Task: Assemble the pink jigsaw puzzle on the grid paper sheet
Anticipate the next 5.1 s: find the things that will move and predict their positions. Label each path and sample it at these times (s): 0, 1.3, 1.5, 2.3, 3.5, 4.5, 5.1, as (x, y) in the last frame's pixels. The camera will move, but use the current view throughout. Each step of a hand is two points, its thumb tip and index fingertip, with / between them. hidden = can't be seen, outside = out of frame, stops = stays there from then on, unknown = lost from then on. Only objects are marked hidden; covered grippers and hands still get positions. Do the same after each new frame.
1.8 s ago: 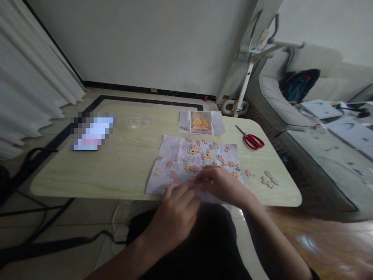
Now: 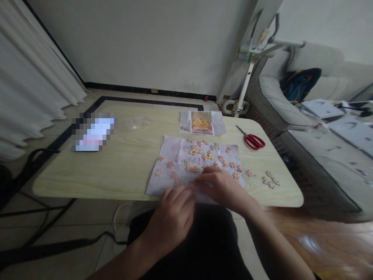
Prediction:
left hand: (192, 206)/(198, 199) (193, 208)/(199, 199) (192, 208)/(198, 201) (189, 208)/(196, 200) (188, 213)/(196, 203) stops
right hand: (197, 184)/(195, 186) (203, 180)/(197, 182) (209, 180)/(201, 180) (215, 181)/(209, 181) (212, 195)/(208, 198) stops

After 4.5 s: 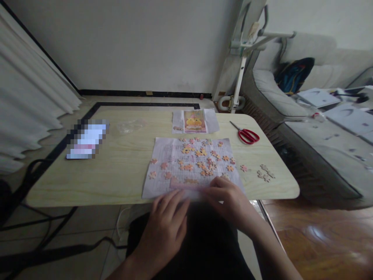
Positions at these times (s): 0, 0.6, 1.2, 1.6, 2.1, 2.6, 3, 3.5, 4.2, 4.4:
left hand: (184, 214)/(191, 202) (184, 215)/(192, 203) (168, 203)/(174, 191) (167, 204)/(174, 193) (171, 211)/(181, 202) (170, 224)/(186, 215) (172, 222)/(187, 212) (176, 224)/(190, 214) (186, 232)/(203, 223) (188, 236)/(205, 227)
right hand: (207, 195)/(202, 198) (207, 195)/(201, 196) (209, 192)/(204, 195) (224, 184)/(218, 182) (228, 177)/(223, 172) (211, 174)/(210, 176) (228, 170)/(225, 170) (250, 179)/(238, 173) (235, 185)/(221, 182) (230, 185)/(217, 182)

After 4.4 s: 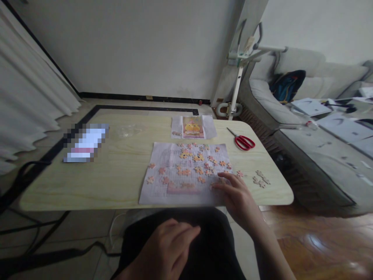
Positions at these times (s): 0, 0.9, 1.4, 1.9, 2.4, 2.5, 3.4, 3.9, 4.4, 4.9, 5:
left hand: (184, 242)/(201, 232) (188, 242)/(203, 240) (187, 244)/(202, 243) (186, 241)/(203, 239) (181, 180)/(189, 175) (180, 179)/(190, 173) (144, 175)/(150, 171) (150, 182)/(153, 179) stops
right hand: (226, 190)/(213, 188) (206, 181)/(204, 182) (208, 179)/(204, 178) (223, 174)/(219, 172) (222, 189)/(217, 190) (220, 190)/(217, 192) (219, 186)/(218, 187) stops

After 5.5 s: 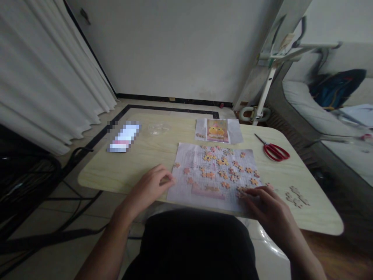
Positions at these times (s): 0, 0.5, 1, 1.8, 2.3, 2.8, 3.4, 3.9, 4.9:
small peach-pink jigsaw piece: (174, 180) (175, 178) (208, 196) (212, 204) (217, 206) (217, 207) (199, 184) hidden hidden
left hand: (174, 180)/(172, 183) (175, 177)/(174, 180) (210, 198)/(202, 197) (212, 205)/(207, 199) (214, 207)/(210, 204) (214, 206)/(215, 207) (196, 190)/(201, 185) (188, 185)/(194, 181) (186, 182)/(192, 178)
right hand: (246, 198)/(244, 193) (243, 195)/(240, 192) (223, 206)/(217, 195) (227, 214)/(216, 207) (228, 214)/(218, 209) (227, 214)/(220, 211) (229, 199)/(223, 195) (214, 178)/(210, 176) (223, 180)/(217, 178)

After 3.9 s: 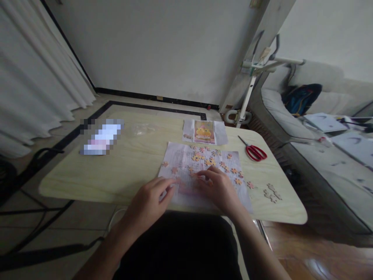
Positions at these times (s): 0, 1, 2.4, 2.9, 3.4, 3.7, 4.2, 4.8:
right hand: (200, 179)/(196, 177) (209, 181)/(203, 179) (209, 179)/(205, 178) (212, 179)/(207, 177) (200, 182)/(195, 179) stops

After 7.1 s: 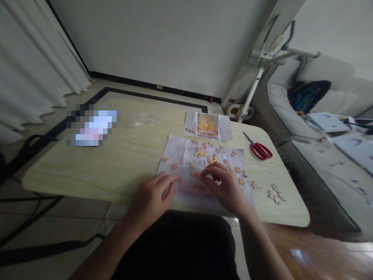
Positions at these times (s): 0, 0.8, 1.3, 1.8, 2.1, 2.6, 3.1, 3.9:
small peach-pink jigsaw piece: hidden (208, 216) (219, 224) (222, 226) (224, 229) (225, 227) stops
small orange-pink jigsaw piece: (198, 176) (212, 217) (223, 229) (226, 229) (228, 232) (228, 230) stops
left hand: (173, 184)/(181, 180) (208, 222)/(207, 236) (216, 227)/(218, 246) (221, 233)/(223, 249) (226, 234)/(226, 249) (232, 235)/(228, 248) (230, 236)/(225, 249) (225, 233)/(230, 245)
right hand: (203, 176)/(202, 179) (213, 217)/(214, 223) (222, 233)/(222, 233) (231, 238)/(226, 233) (234, 241)/(226, 233) (231, 239)/(226, 233) (231, 237)/(226, 232) (229, 235)/(225, 231)

